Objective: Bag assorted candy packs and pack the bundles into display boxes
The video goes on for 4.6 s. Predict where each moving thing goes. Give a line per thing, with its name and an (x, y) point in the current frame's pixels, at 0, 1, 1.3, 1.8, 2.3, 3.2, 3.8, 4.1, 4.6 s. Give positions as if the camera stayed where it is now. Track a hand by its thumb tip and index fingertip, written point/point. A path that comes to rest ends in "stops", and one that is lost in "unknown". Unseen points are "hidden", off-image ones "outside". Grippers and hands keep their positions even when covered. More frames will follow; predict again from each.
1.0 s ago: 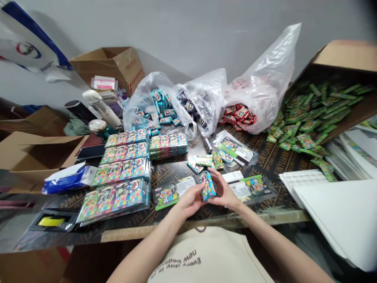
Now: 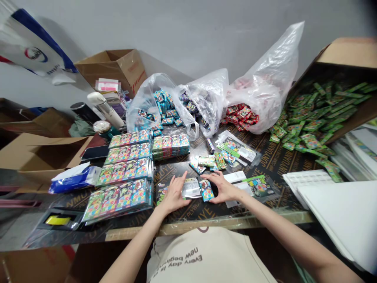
blue candy pack: (206, 189) (214, 182) (216, 180) (208, 186) (205, 180) hidden hidden hidden hidden
purple candy pack: (210, 145) (210, 145) (210, 145) (210, 145) (210, 145) (209, 143) (196, 177) (206, 176) (203, 185)
left hand: (189, 200)/(188, 173) (199, 199)/(204, 179) (196, 198)/(201, 180) (195, 196)/(202, 173) (195, 194)/(195, 168) (202, 201)/(198, 176) (198, 179)/(197, 181) (193, 180)/(193, 178) (206, 185)/(200, 188)
right hand: (212, 201)/(202, 177) (216, 191)/(211, 173) (218, 188)/(214, 171) (211, 197)/(206, 178) (208, 196)/(208, 175) (210, 146)/(211, 139) (199, 185)/(199, 160) (208, 185)/(209, 164) (207, 198)/(205, 171)

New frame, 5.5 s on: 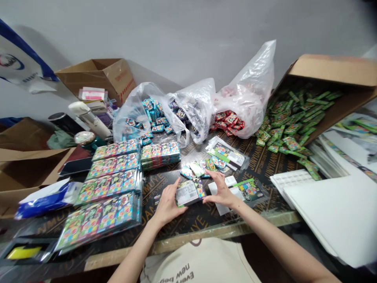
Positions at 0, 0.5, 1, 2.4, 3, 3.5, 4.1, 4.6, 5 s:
green and black display sleeve: (180, 195) (182, 200) (182, 200) (172, 206) (183, 203) (177, 202) (171, 208) (178, 202) (192, 203)
red candy pack: hidden hidden (215, 130) (194, 194) (204, 197) hidden hidden hidden hidden
green candy pack: (197, 169) (197, 169) (197, 169) (197, 169) (197, 169) (197, 169) (197, 192) (199, 193) (188, 174)
left hand: (184, 206)/(181, 179) (181, 208)/(185, 188) (182, 205)/(184, 189) (191, 193)/(194, 192) (189, 214)/(186, 183) (187, 210)/(184, 184) (191, 193)/(191, 192) (184, 212)/(181, 182) (184, 186)/(186, 181)
right hand: (203, 202)/(204, 173) (219, 128)/(224, 116) (212, 135)/(213, 124) (197, 209)/(194, 180) (207, 214)/(201, 181) (196, 176)/(199, 162) (201, 203)/(196, 180) (203, 207)/(197, 177) (194, 171)/(198, 165)

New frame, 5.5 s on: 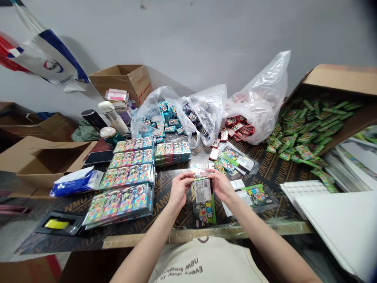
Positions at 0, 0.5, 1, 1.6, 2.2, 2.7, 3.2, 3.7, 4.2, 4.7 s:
green and black display sleeve: (203, 201) (205, 203) (207, 200) (209, 201) (207, 204) (206, 205) (195, 198) (184, 196) (201, 193) (203, 203)
left hand: (195, 180)/(194, 175) (200, 179)/(199, 178) (200, 182)/(205, 181) (201, 184)/(208, 182) (201, 184)/(204, 186) (206, 185)/(203, 188) (190, 192)/(193, 175) (195, 219)/(202, 199) (199, 180)/(201, 172) (201, 185)/(201, 183)
right hand: (209, 177)/(208, 171) (209, 176)/(207, 176) (228, 175)/(224, 169) (235, 181)/(234, 182) (216, 172)/(216, 167) (204, 181)/(202, 171) (241, 176)/(240, 175) (240, 181)/(238, 181) (242, 186)/(239, 187) (214, 179)/(214, 167)

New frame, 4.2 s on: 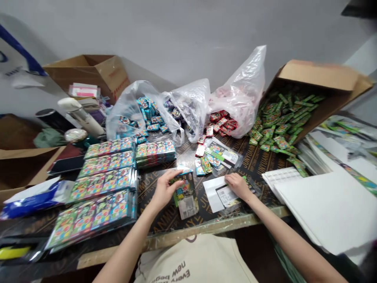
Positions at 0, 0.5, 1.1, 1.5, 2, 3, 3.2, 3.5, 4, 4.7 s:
green and black display sleeve: (185, 195) (187, 205) (186, 207) (185, 208) (185, 206) (155, 148) (152, 149) stops
green and black display sleeve: (223, 153) (223, 153) (223, 153) (223, 153) (223, 153) (219, 151) (218, 152) (217, 154) (164, 203) (164, 212)
left hand: (182, 181)/(184, 173) (184, 186)/(185, 184) (184, 187)/(185, 187) (183, 190)/(181, 189) (187, 205)/(185, 187) (171, 155)/(164, 132) (190, 166)/(186, 150) (193, 193)/(191, 178) (172, 188)/(182, 186) (177, 201)/(187, 192)
right hand: (227, 180)/(224, 181) (197, 178)/(198, 165) (191, 172)/(191, 171) (180, 185)/(185, 185) (184, 183)/(185, 176) (219, 157)/(223, 149) (217, 159)/(221, 155) (227, 154)/(228, 155) (182, 181)/(181, 170) (178, 196)/(186, 185)

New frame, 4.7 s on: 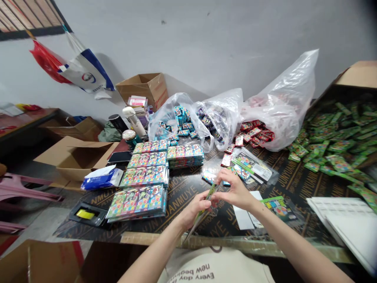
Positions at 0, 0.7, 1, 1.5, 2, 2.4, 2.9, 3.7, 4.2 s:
green and black display sleeve: (203, 208) (199, 208) (199, 214) (202, 209) (204, 204) (205, 198) (212, 190) (217, 213) (219, 214)
left hand: (211, 202)/(220, 197) (209, 188)/(214, 187) (211, 202)/(220, 194) (212, 197)/(216, 193) (208, 190)/(205, 201) (199, 182)/(200, 183) (210, 200)/(209, 189) (210, 192)/(212, 187) (216, 197)/(217, 195)
right hand: (211, 198)/(219, 190) (210, 189)/(216, 168) (216, 185)/(217, 176) (212, 193)/(211, 189) (212, 185)/(212, 186) (210, 203)/(207, 199) (216, 197)/(215, 185) (222, 190)/(223, 188) (226, 197)/(221, 193)

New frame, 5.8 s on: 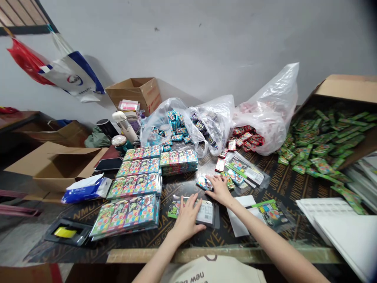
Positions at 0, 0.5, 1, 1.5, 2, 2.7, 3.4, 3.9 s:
green and black display sleeve: (193, 211) (194, 210) (194, 210) (194, 210) (192, 206) (199, 206) (203, 205) (203, 203)
blue candy pack: (204, 183) (205, 199) (208, 218) (217, 198) (223, 193) (223, 204) (226, 202) (222, 197)
left hand: (204, 228)/(203, 202) (202, 189)/(206, 194) (207, 221)/(207, 209) (208, 207)/(203, 197) (198, 218)/(198, 189) (203, 221)/(200, 187) (205, 220)/(203, 186) (206, 216)/(200, 186)
right hand: (208, 190)/(206, 177) (207, 213)/(207, 187) (223, 203)/(218, 185) (217, 210)/(216, 186) (222, 207)/(222, 186) (225, 219)/(220, 194) (230, 216)/(222, 190) (226, 215)/(225, 185)

